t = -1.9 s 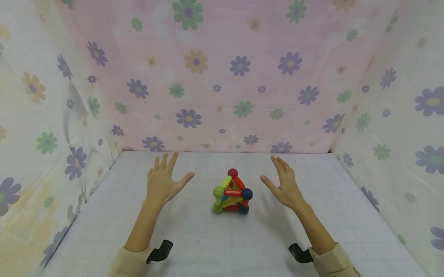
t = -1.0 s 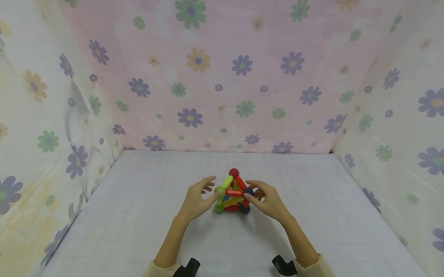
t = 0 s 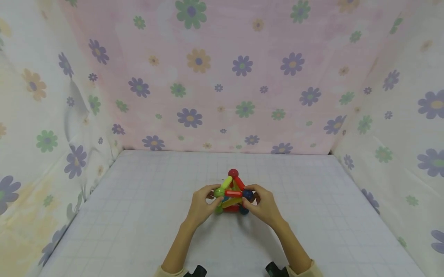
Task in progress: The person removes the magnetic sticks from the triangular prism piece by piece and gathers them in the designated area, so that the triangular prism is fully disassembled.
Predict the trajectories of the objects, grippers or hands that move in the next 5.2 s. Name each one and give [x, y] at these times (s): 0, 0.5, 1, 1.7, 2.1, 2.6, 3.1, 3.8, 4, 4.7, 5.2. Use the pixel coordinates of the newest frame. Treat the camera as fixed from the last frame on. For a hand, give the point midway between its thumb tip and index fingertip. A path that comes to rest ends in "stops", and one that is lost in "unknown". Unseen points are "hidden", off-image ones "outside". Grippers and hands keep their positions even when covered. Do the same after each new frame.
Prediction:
dark blue magnetic ball: [248, 195] [248, 195] [248, 194] [249, 196] [249, 196] [248, 196] [249, 194] [254, 191] [255, 190] [261, 177] [258, 172]
right hand: [248, 195] [248, 196] [248, 195] [248, 196] [247, 195] [248, 195] [248, 195] [253, 192] [255, 190] [263, 177] [262, 171]

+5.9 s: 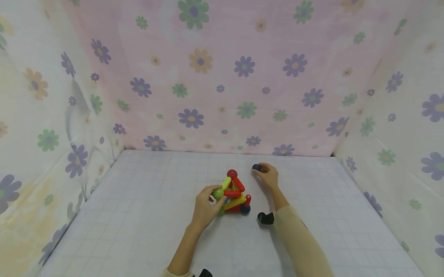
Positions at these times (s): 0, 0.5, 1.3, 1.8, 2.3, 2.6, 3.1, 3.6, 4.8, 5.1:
right hand: [261, 168] [260, 168] [264, 178] [260, 184] [254, 191] [249, 194] [247, 195] [245, 195] [241, 198] [241, 198]

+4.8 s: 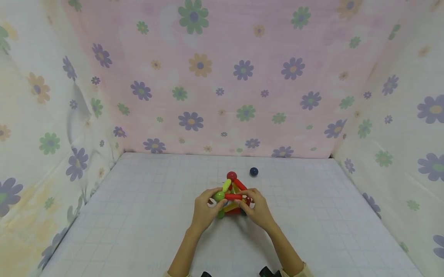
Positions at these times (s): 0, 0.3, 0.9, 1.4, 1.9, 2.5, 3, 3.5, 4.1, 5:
short red magnetic stick: [234, 197] [234, 197] [234, 197] [234, 198] [234, 198] [238, 195] [246, 192] [259, 188] [272, 180] [273, 173]
right hand: [241, 200] [241, 200] [240, 199] [240, 200] [240, 200] [244, 197] [252, 194] [265, 190] [278, 181] [279, 173]

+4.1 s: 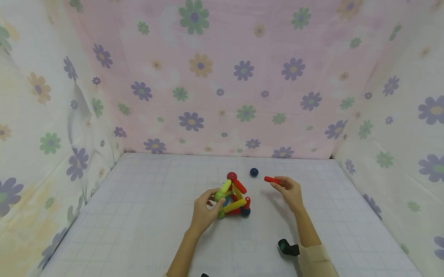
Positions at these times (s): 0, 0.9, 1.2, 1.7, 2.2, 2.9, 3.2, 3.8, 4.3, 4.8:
right hand: [278, 181] [279, 174] [279, 173] [277, 175] [278, 176] [279, 175] [279, 175] [280, 175] [279, 175] [260, 179]

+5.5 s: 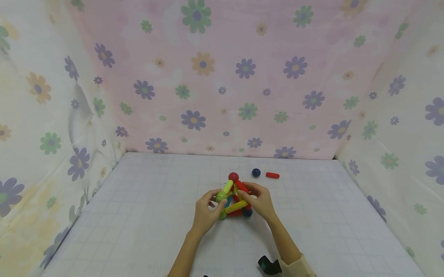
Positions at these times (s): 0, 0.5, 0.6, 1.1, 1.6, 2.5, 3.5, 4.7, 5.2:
magnetic stick-and-ball prism: [234, 199] [234, 197] [234, 198] [233, 208] [234, 215] stops
short red magnetic stick: [242, 186] [245, 182] [244, 182] [238, 187] [237, 192] [252, 184] [273, 179] stops
long yellow magnetic stick: [237, 206] [237, 206] [237, 206] [240, 214] [242, 218] stops
left hand: [229, 197] [229, 195] [229, 197] [226, 187] [228, 192] stops
right hand: [245, 189] [248, 184] [248, 184] [242, 190] [241, 193] [257, 186] [281, 181] [284, 178] [275, 180]

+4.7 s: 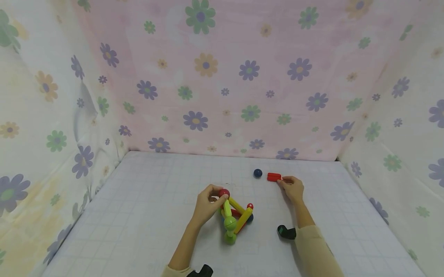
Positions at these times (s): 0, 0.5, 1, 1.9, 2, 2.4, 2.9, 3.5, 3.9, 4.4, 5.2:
magnetic stick-and-ball prism: [235, 216] [235, 216] [235, 216] [234, 210] [233, 205] [233, 196] stops
long yellow magnetic stick: [243, 220] [243, 220] [243, 220] [239, 215] [238, 210] [236, 202] [235, 202] [234, 206] [236, 204] [252, 189] [293, 180]
left hand: [229, 194] [229, 194] [229, 193] [227, 189] [226, 188] [229, 199] [227, 211] stops
right hand: [286, 180] [277, 182] [256, 196] [247, 209] [247, 207] [244, 199] [243, 199] [241, 205] [242, 208] [264, 191] [304, 180]

